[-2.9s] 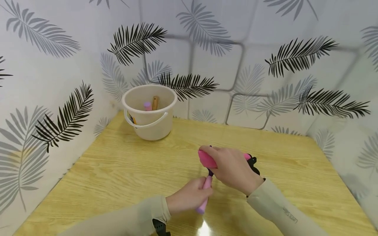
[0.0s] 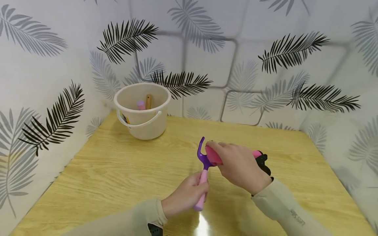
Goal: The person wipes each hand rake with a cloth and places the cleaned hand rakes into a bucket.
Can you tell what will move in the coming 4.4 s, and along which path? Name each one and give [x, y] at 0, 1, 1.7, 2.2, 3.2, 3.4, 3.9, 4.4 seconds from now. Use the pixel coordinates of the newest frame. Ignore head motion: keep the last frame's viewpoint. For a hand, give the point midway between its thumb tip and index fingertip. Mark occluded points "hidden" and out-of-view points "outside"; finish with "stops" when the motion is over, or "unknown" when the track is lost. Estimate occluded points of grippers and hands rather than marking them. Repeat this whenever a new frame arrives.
pink and black cloth: [213, 155] [214, 155] [222, 146] [213, 153] [211, 158] [217, 149] [213, 149] [206, 154]
left hand: [209, 180] [209, 180] [202, 168] [204, 173] stops
right hand: [213, 151] [211, 150] [216, 141] [208, 148] [210, 152] [213, 147] [210, 147] [204, 149]

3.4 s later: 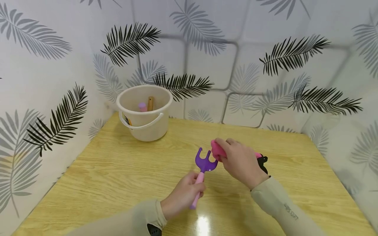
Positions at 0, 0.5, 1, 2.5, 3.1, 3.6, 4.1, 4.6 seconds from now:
pink and black cloth: [218, 151] [214, 151] [207, 156] [198, 155] [193, 152] [199, 145] [206, 143] [201, 154]
right hand: [215, 148] [211, 149] [206, 151] [197, 152] [196, 149] [199, 143] [205, 143] [204, 150]

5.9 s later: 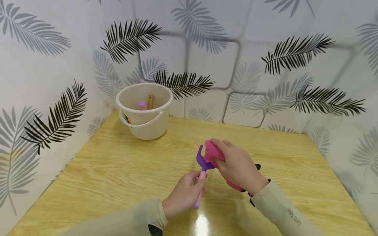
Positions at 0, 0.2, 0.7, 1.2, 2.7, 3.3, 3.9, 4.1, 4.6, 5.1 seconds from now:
purple hand rake with pink handle: [204, 173] [200, 170] [199, 168] [200, 168] [197, 167] [201, 172] stops
pink and black cloth: [214, 152] [211, 159] [212, 152] [214, 149] [204, 157] [194, 156] [190, 158] [191, 155] [200, 149] [203, 151]
right hand: [209, 149] [207, 152] [207, 148] [210, 146] [203, 153] [194, 152] [195, 152] [195, 151] [198, 147] [201, 148]

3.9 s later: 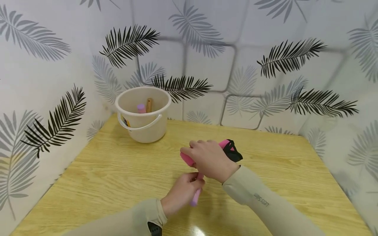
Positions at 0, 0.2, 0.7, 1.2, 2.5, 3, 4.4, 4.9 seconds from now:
purple hand rake with pink handle: [201, 176] [201, 175] [202, 174] [200, 173] [198, 168] [201, 172] [202, 175] [202, 177]
pink and black cloth: [188, 159] [189, 157] [198, 151] [201, 152] [214, 143] [212, 147] [198, 155] [194, 158]
left hand: [204, 178] [203, 177] [205, 175] [204, 174] [201, 166] [204, 171] [206, 178] [206, 179]
right hand: [193, 154] [193, 152] [196, 149] [199, 150] [208, 143] [208, 144] [198, 149] [194, 152]

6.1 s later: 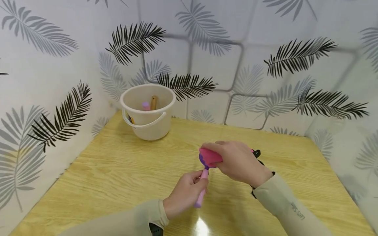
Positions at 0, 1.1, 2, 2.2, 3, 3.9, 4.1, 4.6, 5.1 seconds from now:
purple hand rake with pink handle: [206, 172] [202, 169] [203, 169] [206, 171] [207, 174] [211, 178] [208, 176] [209, 176] [204, 169]
pink and black cloth: [211, 157] [216, 156] [219, 148] [217, 148] [208, 149] [204, 143] [197, 155] [200, 150] [212, 152]
left hand: [208, 171] [207, 171] [208, 170] [210, 175] [210, 179] [210, 184] [210, 182] [210, 180] [208, 171]
right hand: [207, 152] [212, 148] [214, 143] [214, 145] [205, 145] [202, 142] [200, 150] [200, 147] [208, 147]

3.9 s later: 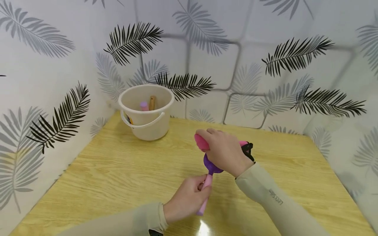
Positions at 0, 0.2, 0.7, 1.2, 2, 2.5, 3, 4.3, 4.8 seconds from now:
purple hand rake with pink handle: [210, 177] [207, 175] [208, 175] [203, 168] [200, 167] [202, 169] [202, 172] [205, 173] [205, 175]
pink and black cloth: [203, 142] [196, 155] [198, 150] [211, 152] [221, 156] [219, 160] [215, 164] [211, 157] [212, 162]
left hand: [209, 184] [209, 181] [209, 180] [207, 171] [204, 165] [207, 169] [207, 174] stops
right hand: [201, 142] [199, 150] [199, 146] [207, 147] [215, 136] [210, 142] [214, 153] [212, 154] [211, 162]

